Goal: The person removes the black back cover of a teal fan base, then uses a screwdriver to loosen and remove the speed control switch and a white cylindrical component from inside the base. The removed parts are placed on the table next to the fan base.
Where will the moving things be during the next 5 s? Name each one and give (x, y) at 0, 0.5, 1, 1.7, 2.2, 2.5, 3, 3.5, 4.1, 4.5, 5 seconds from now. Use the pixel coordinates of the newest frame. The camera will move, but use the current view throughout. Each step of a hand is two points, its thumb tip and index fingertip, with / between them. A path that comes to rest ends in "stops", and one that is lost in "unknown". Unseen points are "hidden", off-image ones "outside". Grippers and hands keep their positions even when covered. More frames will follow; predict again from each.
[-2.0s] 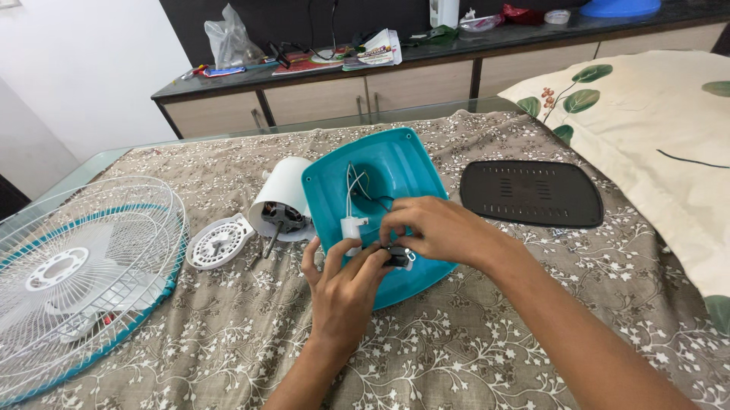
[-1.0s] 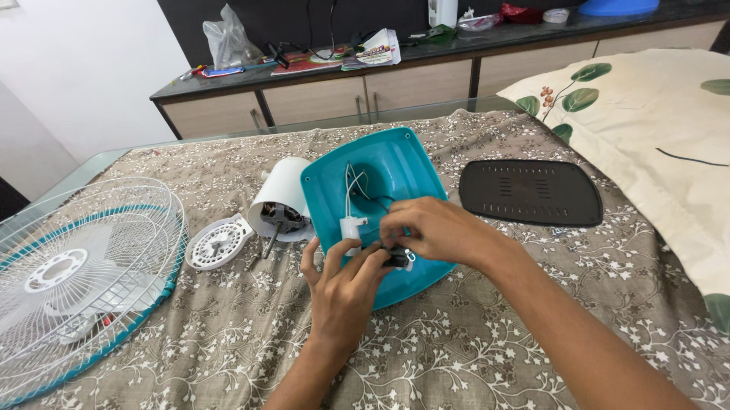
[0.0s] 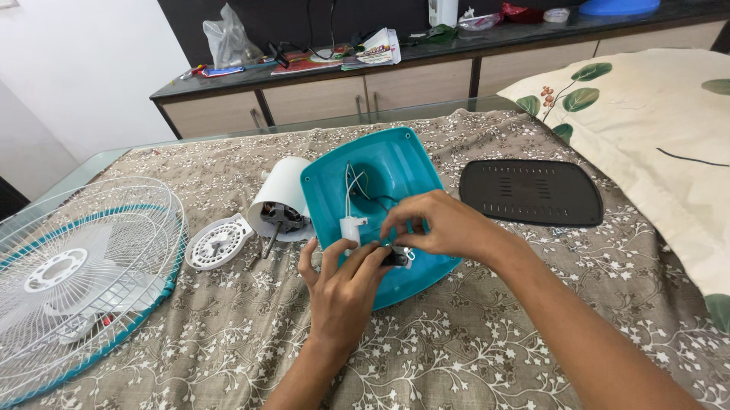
right hand: (400, 247)/(386, 238) (399, 248)/(389, 244) (401, 246)/(394, 242) (403, 244)/(401, 240) (397, 243)/(395, 238) (396, 241)/(394, 243) (390, 240)/(393, 245) (394, 246)/(390, 246) (397, 244)/(382, 237) (392, 233)/(384, 229) (409, 237)/(394, 234)

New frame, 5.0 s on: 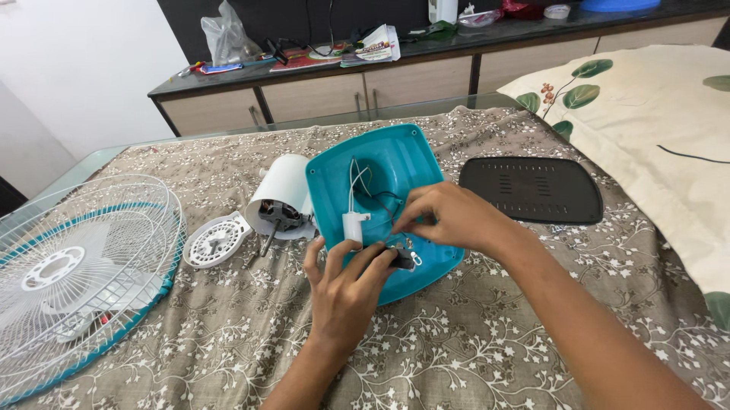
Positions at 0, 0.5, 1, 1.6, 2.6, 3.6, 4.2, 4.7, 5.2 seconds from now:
left hand: (393, 270)/(390, 250) (379, 276)/(400, 254) (390, 262)/(371, 230) (390, 268)/(375, 239) stops
right hand: (410, 235)/(394, 232) (401, 249)/(391, 241) (398, 238)/(388, 233) (394, 241)/(387, 239) (393, 246)/(383, 245) (393, 251)/(384, 244) (389, 243)/(382, 241) (386, 244)/(387, 243) (392, 244)/(385, 243)

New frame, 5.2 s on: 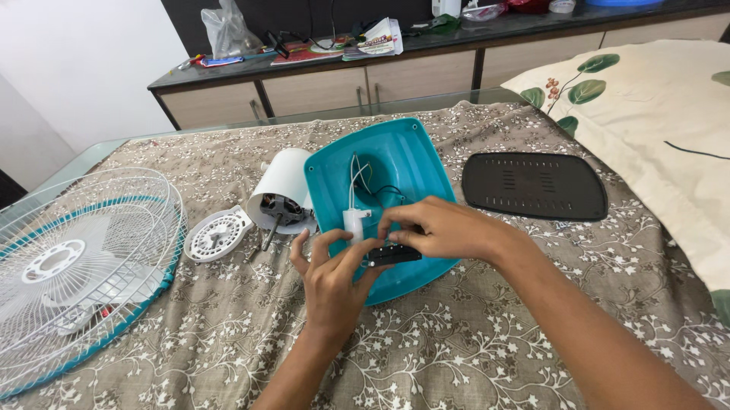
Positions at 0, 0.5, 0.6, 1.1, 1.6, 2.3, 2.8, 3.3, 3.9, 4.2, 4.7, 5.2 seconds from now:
black speed control switch: (392, 254) (391, 255) (391, 254) (388, 251) (386, 252) (383, 251) (377, 245) (384, 250) (382, 248) (383, 249) (384, 251) (390, 253)
left hand: (390, 267)/(377, 240) (389, 266)/(375, 240) (388, 266)/(375, 240) (389, 265)/(375, 239) (386, 266)/(374, 239) (385, 264)/(370, 238) (380, 258)/(359, 236) (386, 263)/(369, 237) (386, 262)/(368, 239) (385, 262)/(368, 238) (384, 263)/(369, 238) (383, 267)/(374, 242)

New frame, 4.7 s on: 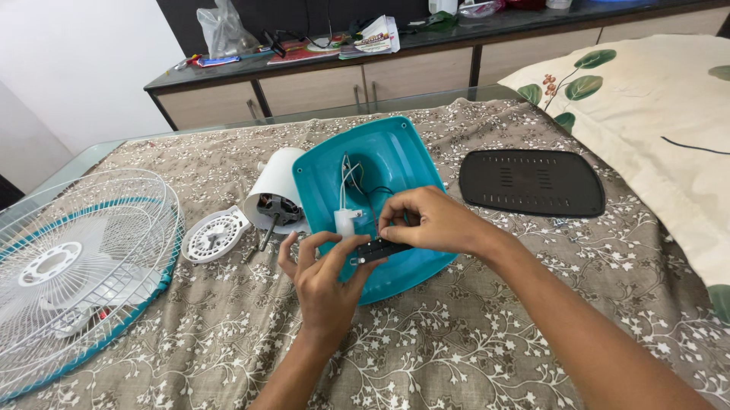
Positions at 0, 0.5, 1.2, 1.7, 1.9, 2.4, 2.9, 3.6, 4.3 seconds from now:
black speed control switch: (380, 249) (386, 252) (390, 251) (394, 258) (393, 254) (389, 252) (383, 246) (508, 210) (547, 233)
left hand: (380, 261)/(365, 237) (379, 266)/(370, 241) (385, 267)/(373, 241) (390, 269)/(379, 247) (388, 269)/(373, 245) (386, 269)/(367, 244) (378, 264)/(357, 240) (365, 251)/(319, 210) (365, 254)/(338, 219)
right hand: (385, 238)/(386, 234) (383, 234)/(386, 233) (384, 236)/(377, 232) (388, 220)/(381, 217) (396, 221)/(387, 218) (404, 211)/(388, 200) (386, 276)/(369, 235) (502, 221)/(509, 201) (540, 245)/(547, 221)

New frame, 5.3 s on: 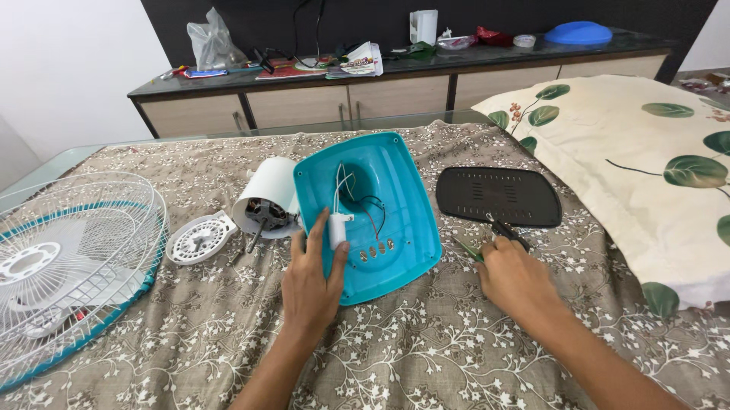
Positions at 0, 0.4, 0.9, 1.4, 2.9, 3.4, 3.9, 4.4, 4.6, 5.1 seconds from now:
teal fan base with white motor housing: (367, 218) (365, 216) (356, 214) stops
green-handled screwdriver: (473, 252) (468, 242) (372, 233) (371, 238) (365, 227) (357, 222) (355, 222) (352, 222) (353, 223) hidden
right hand: (481, 267)/(492, 259) (467, 252)/(476, 241) (366, 237)/(379, 235) (360, 239)/(374, 239) (357, 228)/(368, 232) (360, 236)/(370, 230) (361, 233)/(363, 228) (355, 225)/(364, 228) (353, 228)/(360, 229) (364, 245)/(350, 221)

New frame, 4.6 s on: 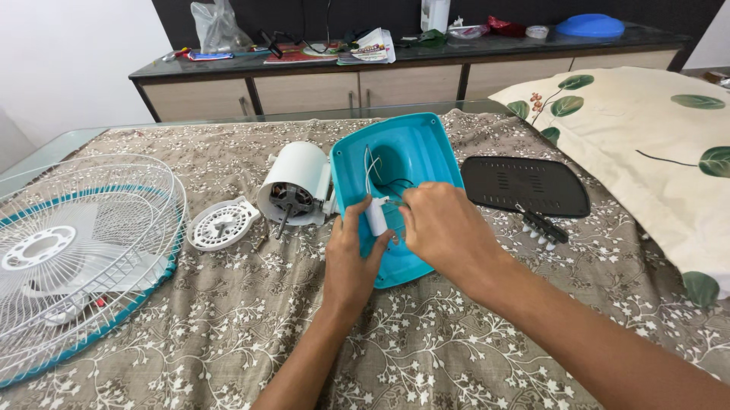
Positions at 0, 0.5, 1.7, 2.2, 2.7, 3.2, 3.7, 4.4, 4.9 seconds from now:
green-handled screwdriver: (400, 204) hidden (405, 205) (411, 207) (404, 207) (412, 208) (410, 208) (425, 213) (425, 214)
right hand: (403, 209)/(409, 210) (415, 226)/(399, 202) (408, 211)/(400, 205) (401, 209)/(410, 188) (407, 216)/(408, 210) (394, 203)/(416, 189) (395, 215)/(397, 206) (411, 216)/(425, 206) (422, 227)/(426, 220)

